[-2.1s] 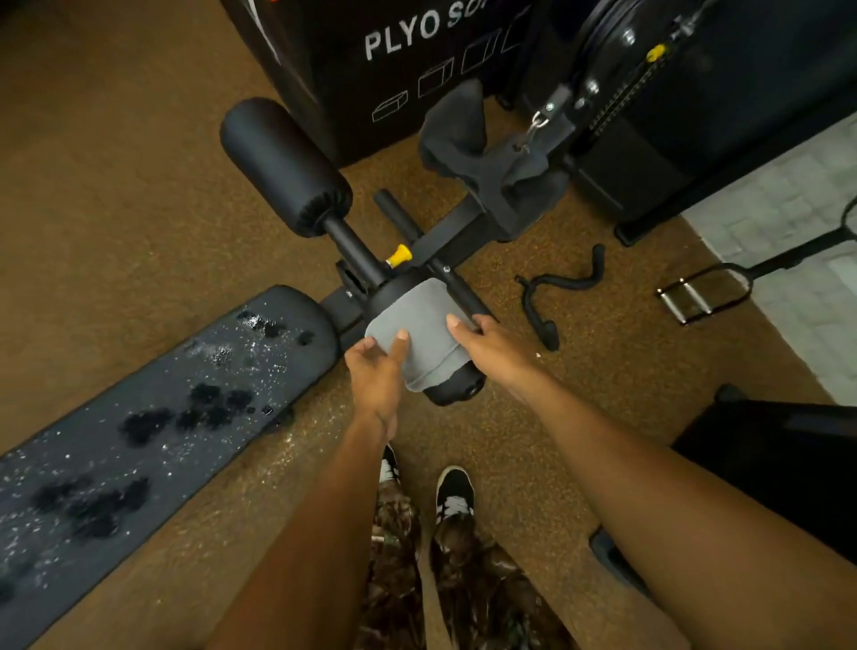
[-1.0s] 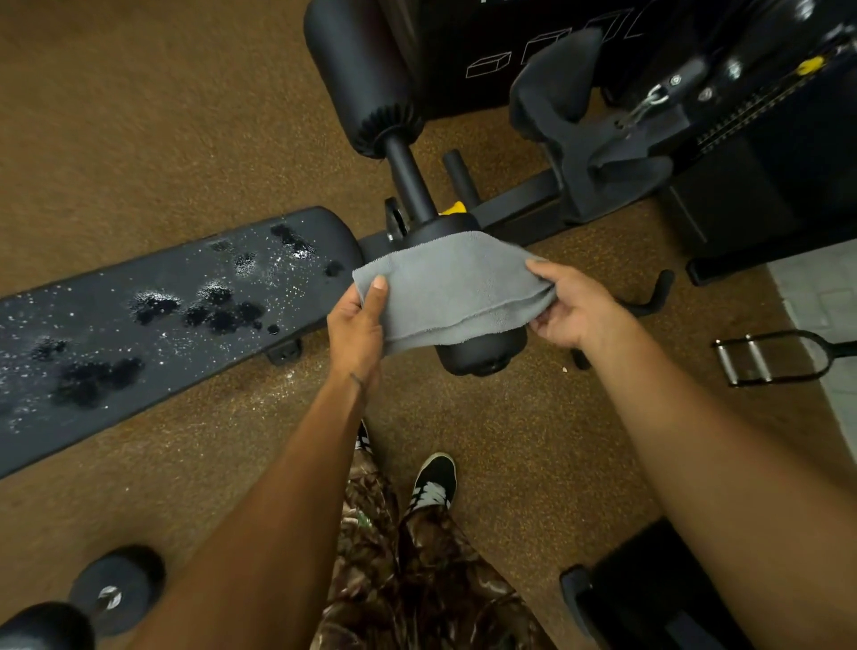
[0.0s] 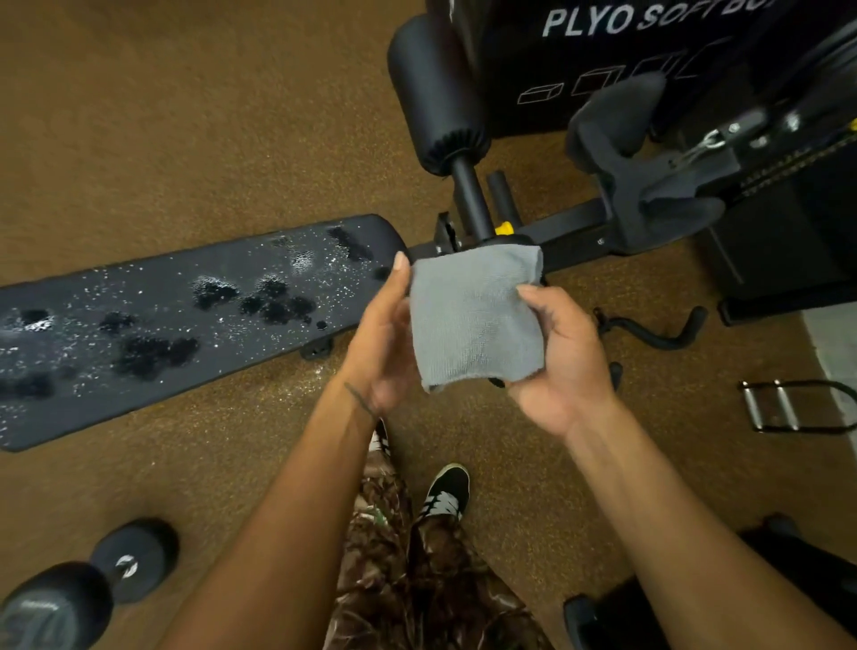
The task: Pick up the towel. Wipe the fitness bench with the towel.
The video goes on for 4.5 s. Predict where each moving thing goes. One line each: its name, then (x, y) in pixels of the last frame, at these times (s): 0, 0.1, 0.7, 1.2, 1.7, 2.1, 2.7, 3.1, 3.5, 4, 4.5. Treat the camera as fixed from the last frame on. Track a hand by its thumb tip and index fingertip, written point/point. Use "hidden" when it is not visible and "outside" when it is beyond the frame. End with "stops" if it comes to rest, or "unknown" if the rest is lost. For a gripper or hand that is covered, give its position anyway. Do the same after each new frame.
gray towel: (475, 315) (459, 332) (387, 333) (369, 238) (368, 234) (351, 223) (377, 236) (370, 235) (379, 234) (371, 226) (369, 236)
left hand: (418, 259)/(464, 285) (414, 273)/(452, 296) (372, 289)/(362, 295) (331, 249)/(322, 227) (333, 254)/(320, 223) stops
right hand: (513, 289)/(487, 276) (482, 288)/(457, 287) (392, 309)/(380, 314) (355, 266)/(356, 226) (345, 259)/(350, 224) (335, 241)/(332, 207) (388, 268)/(373, 226) (374, 269)/(364, 226) (386, 264)/(378, 221) (353, 247)/(360, 212) (350, 260)/(351, 227)

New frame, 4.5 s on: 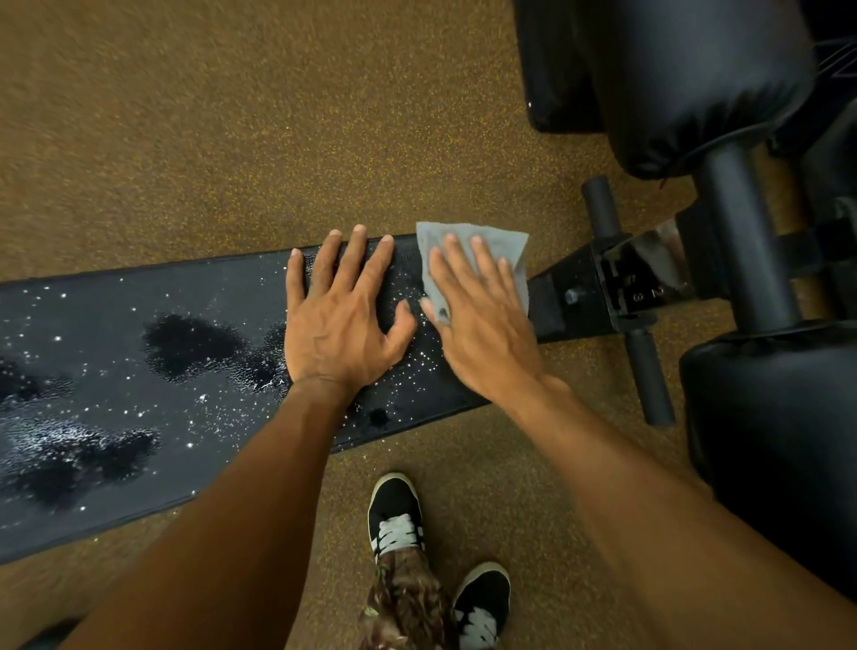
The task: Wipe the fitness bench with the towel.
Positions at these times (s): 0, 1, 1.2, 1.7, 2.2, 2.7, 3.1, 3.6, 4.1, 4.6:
gray towel: (471, 268) (491, 299) (480, 306) (488, 331) (498, 319) (477, 315) (499, 316) (478, 364) (490, 364) (481, 346)
right hand: (436, 306)/(439, 249) (471, 332)/(483, 274) (447, 347)/(450, 288) (483, 380)/(473, 313) (478, 356)/(485, 292) (436, 345)/(454, 286) (459, 344)/(480, 293) (452, 414)/(452, 345) (482, 417)/(474, 344) (470, 390)/(468, 320)

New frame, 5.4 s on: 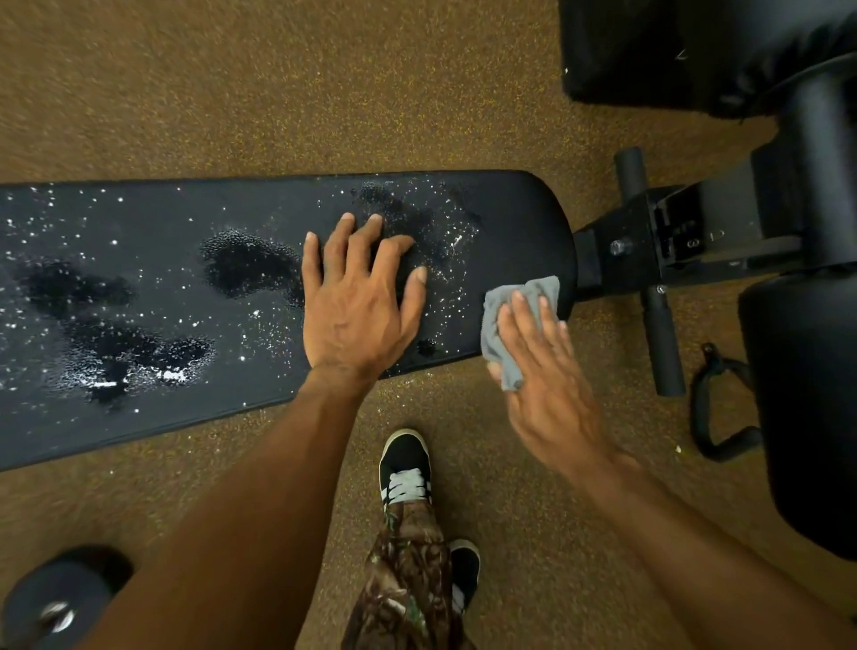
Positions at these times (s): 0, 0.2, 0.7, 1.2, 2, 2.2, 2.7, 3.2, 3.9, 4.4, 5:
gray towel: (518, 324) (489, 315) (473, 348) (509, 331) (508, 314) (482, 298) (484, 303) (502, 305) (468, 249) (479, 268) (491, 235)
left hand: (413, 268)/(395, 242) (409, 269)/(395, 241) (399, 269)/(396, 241) (397, 268)/(394, 240) (398, 278)/(395, 241) stops
right hand: (502, 370)/(507, 305) (451, 354)/(461, 295) (470, 401)/(453, 340) (506, 377)/(494, 310) (506, 359)/(499, 291) (464, 339)/(466, 275) (471, 347)/(468, 282) (494, 351)/(491, 284) (453, 294)/(452, 232) (475, 311)/(464, 252) (481, 271)/(482, 208)

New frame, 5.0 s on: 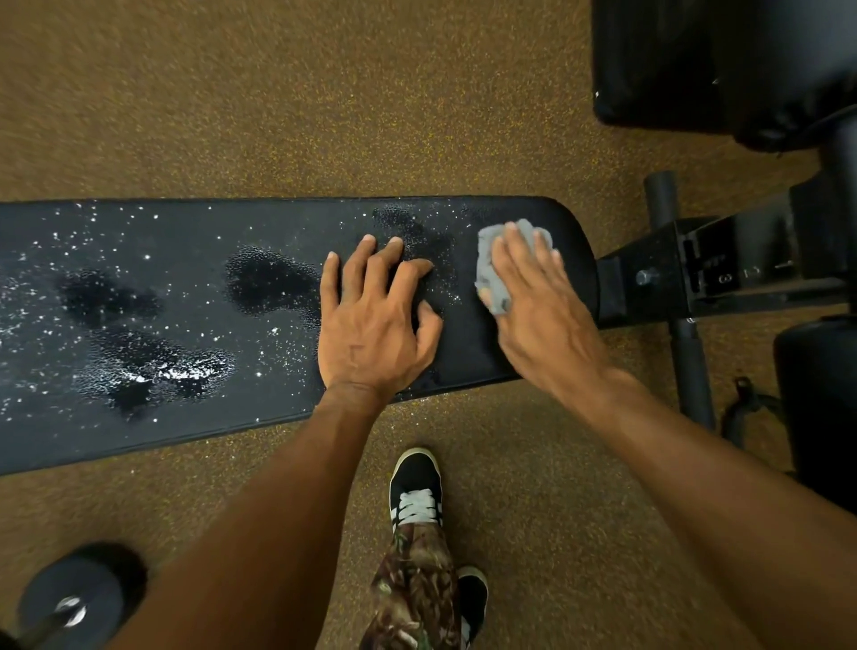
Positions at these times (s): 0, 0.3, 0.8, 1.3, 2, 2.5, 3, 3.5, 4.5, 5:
gray towel: (512, 261) (504, 283) (509, 246) (485, 207) (489, 231) (503, 208) (485, 205) (473, 199) (462, 228) (478, 241)
left hand: (421, 302)/(414, 266) (420, 303)/(415, 267) (420, 302)/(415, 268) (421, 303)/(413, 270) (422, 304)/(415, 268) (422, 303)/(415, 267) (422, 303)/(415, 267) (420, 304)/(414, 268) (392, 312)/(391, 280) (390, 309)/(389, 277)
right hand: (499, 297)/(503, 234) (508, 323)/(496, 259) (505, 283)/(502, 219) (440, 235)/(461, 187) (491, 273)/(480, 214) (483, 233)/(489, 188) (456, 226)/(463, 187) (444, 221)/(449, 187) (454, 269)/(443, 216) (476, 280)/(464, 226)

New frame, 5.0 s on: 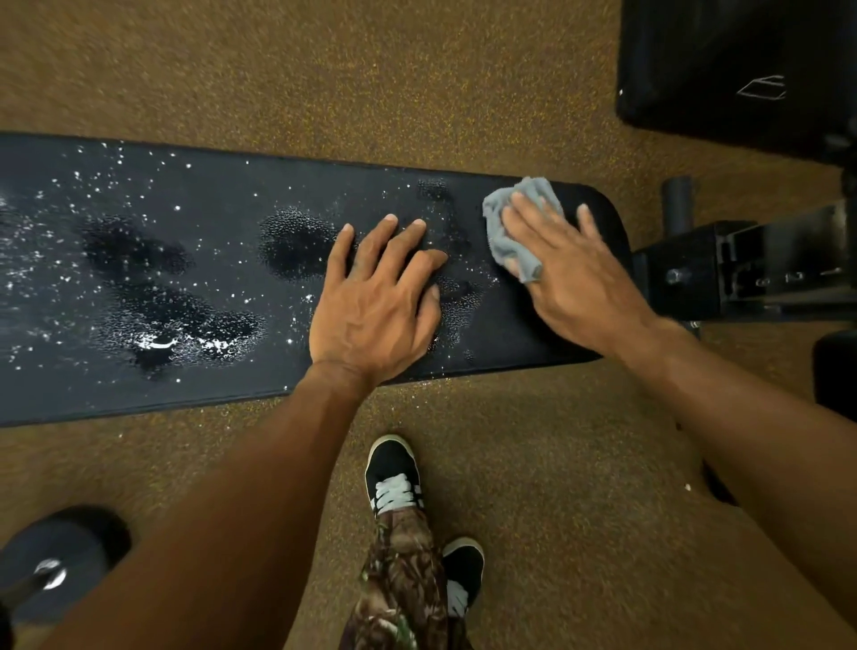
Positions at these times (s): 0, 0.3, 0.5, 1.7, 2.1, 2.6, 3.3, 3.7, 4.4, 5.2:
gray towel: (521, 224) (498, 253) (506, 234) (511, 260) (501, 278) (486, 296) (493, 313) (501, 332) (493, 362) (493, 358)
right hand: (514, 263)/(508, 207) (484, 303)/(480, 247) (483, 269)/(487, 214) (484, 304)/(490, 242) (476, 318)/(482, 257) (463, 345)/(464, 283) (483, 358)/(477, 294) (490, 377)/(483, 312) (496, 409)/(476, 351) (492, 406)/(473, 345)

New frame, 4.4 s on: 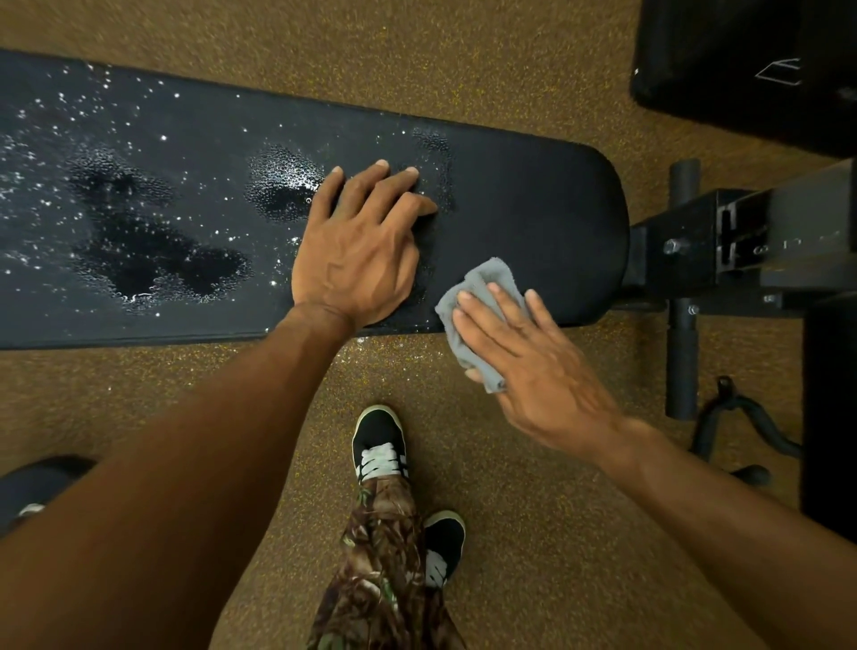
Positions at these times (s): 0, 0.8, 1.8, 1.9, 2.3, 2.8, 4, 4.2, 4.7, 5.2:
gray towel: (479, 319) (480, 314) (435, 325) (461, 325) (466, 302) (472, 248) (474, 220) (437, 211) (442, 223) (467, 210)
left hand: (404, 233)/(419, 203) (404, 234)/(416, 207) (365, 249)/(369, 226) (366, 249)/(370, 226) (365, 249)/(369, 226) (365, 250)/(369, 227) (364, 249)/(368, 226) (367, 249)/(370, 227) (367, 252)/(370, 228) (367, 235)/(363, 206)
right hand: (480, 367)/(463, 308) (476, 363)/(460, 301) (435, 383)/(416, 316) (466, 380)/(442, 315) (470, 356)/(447, 290) (457, 291)/(458, 225) (463, 260)/(464, 199) (416, 247)/(426, 192) (435, 271)/(428, 211) (462, 251)/(457, 190)

